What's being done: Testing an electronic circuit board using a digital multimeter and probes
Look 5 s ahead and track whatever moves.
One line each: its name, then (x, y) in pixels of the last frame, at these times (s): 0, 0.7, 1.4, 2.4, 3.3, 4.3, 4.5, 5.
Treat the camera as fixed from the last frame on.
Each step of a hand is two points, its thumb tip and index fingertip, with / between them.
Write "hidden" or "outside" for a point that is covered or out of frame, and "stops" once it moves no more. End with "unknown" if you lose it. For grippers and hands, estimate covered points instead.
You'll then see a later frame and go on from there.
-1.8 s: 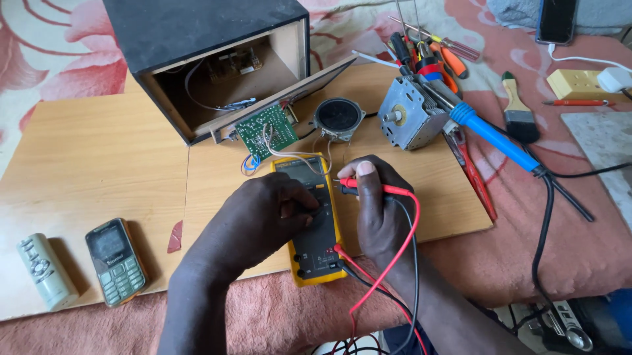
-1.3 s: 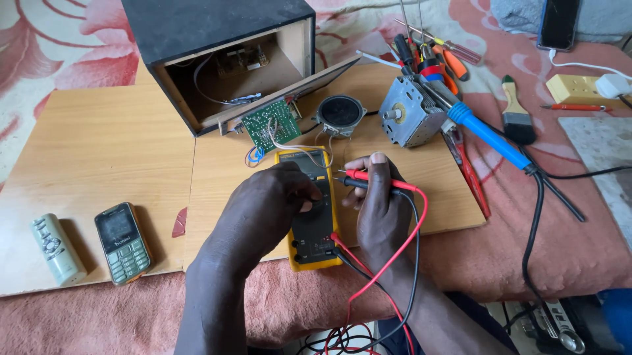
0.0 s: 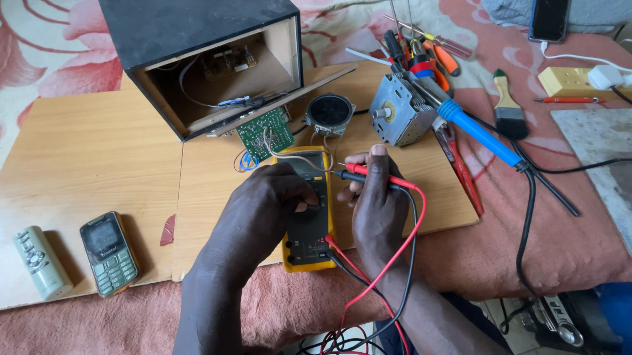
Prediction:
red test probe: (377, 175) (374, 174) (373, 175) (370, 177) (367, 178) (340, 186) (341, 187) (347, 175)
black test probe: (369, 181) (367, 181) (366, 181) (363, 183) (361, 184) (328, 184) (324, 181) (284, 160)
left hand: (312, 204)/(311, 208) (312, 193)/(294, 209) (310, 198)/(297, 209) (306, 200)/(294, 213) (311, 202)/(304, 211) (319, 186)/(320, 164) (321, 185)/(320, 170) (274, 162)/(267, 147)
right hand: (378, 150)/(348, 163) (380, 150)/(345, 163) (377, 150)/(343, 164) (373, 151)/(341, 165) (372, 152)/(340, 166) (317, 167)/(320, 156) (317, 169)/(318, 158) (313, 164)/(328, 145)

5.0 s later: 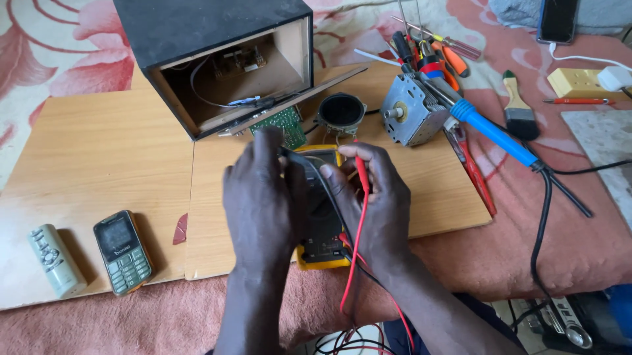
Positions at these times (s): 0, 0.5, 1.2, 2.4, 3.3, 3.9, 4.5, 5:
yellow digital multimeter: (319, 207) (319, 207) (319, 207) (326, 194) (330, 181) stops
red test probe: (362, 175) (369, 172) (376, 175) (353, 168) (360, 118) (358, 133) (317, 140) (331, 121)
black test probe: (299, 160) (216, 156) (228, 154) (217, 146) (224, 151) (227, 168) (243, 163) (255, 151)
speaker panel with green circuit board: (286, 113) (281, 107) (282, 113) (280, 98) (285, 96) (284, 94) stops
left hand: (289, 162)/(283, 147) (224, 134)/(218, 129) (232, 133)/(217, 126) (221, 110)/(223, 120) (226, 108)/(224, 116) (219, 114)/(220, 115) (264, 143)/(258, 132) (266, 141)/(265, 128)
right hand: (328, 164)/(343, 145) (371, 154)/(355, 149) (359, 156)/(350, 149) (313, 224)/(336, 169) (343, 107)/(335, 97) (334, 105)/(318, 89) (300, 136)/(301, 126) (319, 118)/(312, 108)

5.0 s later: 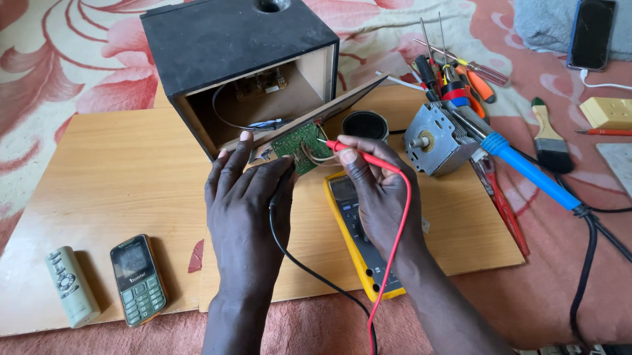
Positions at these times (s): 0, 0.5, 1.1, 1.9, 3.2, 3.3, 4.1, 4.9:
yellow digital multimeter: (361, 233) (361, 233) (361, 233) (361, 233) (361, 233) (361, 233) (369, 233) (399, 227)
red test probe: (360, 155) (366, 159) (407, 152) (358, 166) (402, 149) (416, 157) (383, 177) (404, 178)
black test probe: (281, 185) (280, 186) (281, 182) (292, 177) (245, 155) (240, 149) (240, 159) (229, 159)
left hand: (293, 175)/(292, 162) (286, 181)/(287, 169) (283, 173)/(292, 158) (308, 173)/(310, 166) (274, 159)/(272, 136) (273, 160)/(263, 136) (264, 151)/(264, 139) (247, 158)/(253, 152)
right hand: (348, 153)/(340, 140) (364, 152)/(348, 149) (396, 133)/(379, 121) (349, 153)/(338, 156) (399, 128)/(380, 137) (400, 132)/(384, 149) (339, 229)/(380, 162) (380, 168)/(396, 172)

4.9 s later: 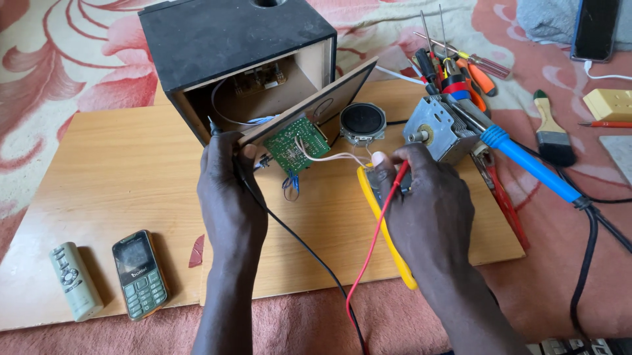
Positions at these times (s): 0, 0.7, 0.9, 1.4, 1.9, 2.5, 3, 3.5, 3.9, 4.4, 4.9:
red test probe: (403, 171) (404, 167) (401, 168) (357, 171) (335, 174) (313, 167) (314, 168) (320, 167) (321, 167) (321, 168) (316, 172)
black test probe: (227, 153) (196, 164) (186, 164) (181, 166) (240, 184) (248, 179) (248, 183) (233, 185) (192, 204) (211, 206) (204, 187)
speaker panel with green circuit board: (306, 120) (283, 129) (278, 131) (276, 133) (273, 129) (273, 129) (273, 129) (275, 130) stops
left hand: (245, 152)/(251, 146) (202, 150)/(207, 163) (203, 148)/(207, 162) (214, 148)/(205, 155) (250, 174)/(247, 160) (252, 171)/(254, 159) (254, 183)/(255, 167) (242, 178)/(243, 168) (195, 175)/(201, 149) (144, 178)/(220, 167) (184, 159)/(230, 164)
right hand: (379, 160)/(394, 165) (399, 149)/(386, 147) (402, 146)/(379, 151) (348, 160)/(339, 149) (323, 171)/(319, 158) (302, 168)/(294, 156) (307, 171)/(297, 157) (311, 169)/(303, 155) (314, 169)/(304, 156) (311, 166)/(304, 159) (304, 170)/(297, 163)

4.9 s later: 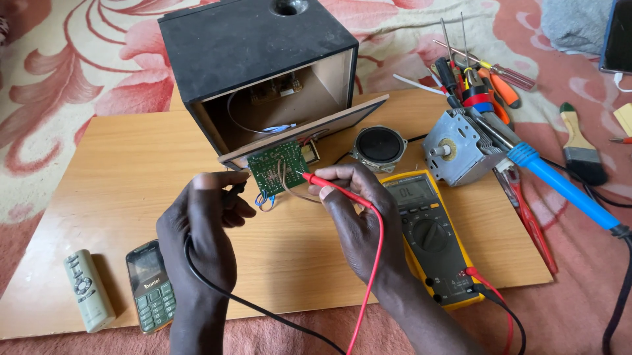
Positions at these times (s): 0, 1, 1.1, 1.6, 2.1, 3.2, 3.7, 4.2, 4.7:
yellow digital multimeter: (429, 237) (429, 237) (429, 237) (421, 247) (441, 253) (432, 226) stops
red test probe: (337, 189) (358, 190) (371, 190) (414, 200) (458, 239) (448, 225) (449, 218) (446, 218) (454, 222)
black test probe: (222, 203) (249, 210) (250, 212) (315, 215) (384, 241) (382, 233) stops
left hand: (204, 175)/(248, 179) (262, 197)/(262, 186) (264, 198)/(265, 187) (331, 198)/(331, 186) (411, 216)/(410, 209) (392, 222)/(406, 211) stops
right hand: (325, 187)/(317, 179) (344, 178)/(343, 180) (355, 176)/(352, 178) (401, 184)/(397, 186) (427, 239)/(445, 210) (413, 220)/(437, 214) (424, 220)/(435, 208) (425, 221)/(425, 210) (427, 216)/(429, 210)

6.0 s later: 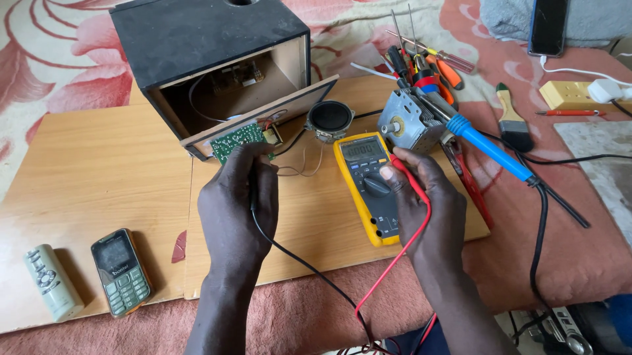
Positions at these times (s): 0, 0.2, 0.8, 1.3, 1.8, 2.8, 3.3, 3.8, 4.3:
red test probe: (406, 174) (403, 176) (402, 177) (399, 173) (392, 176) (319, 211) (306, 193) (286, 179) (260, 160)
black test probe: (254, 185) (252, 185) (250, 184) (250, 182) (251, 183) (216, 189) (237, 203) (198, 190) (196, 182)
left hand: (261, 164)/(274, 150) (257, 162)/(270, 151) (255, 160)/(268, 149) (257, 160)/(268, 148) (260, 158)/(271, 144) (224, 166)/(213, 155) (254, 189)/(256, 182) (209, 170)/(201, 165) (207, 160)/(200, 161)
right hand: (387, 165)/(394, 149) (387, 168)/(391, 152) (395, 182)/(384, 161) (391, 182)/(382, 160) (385, 182)/(377, 160) (307, 208)/(300, 184) (297, 187)/(295, 179) (274, 181)/(278, 161) (246, 158)/(245, 150)

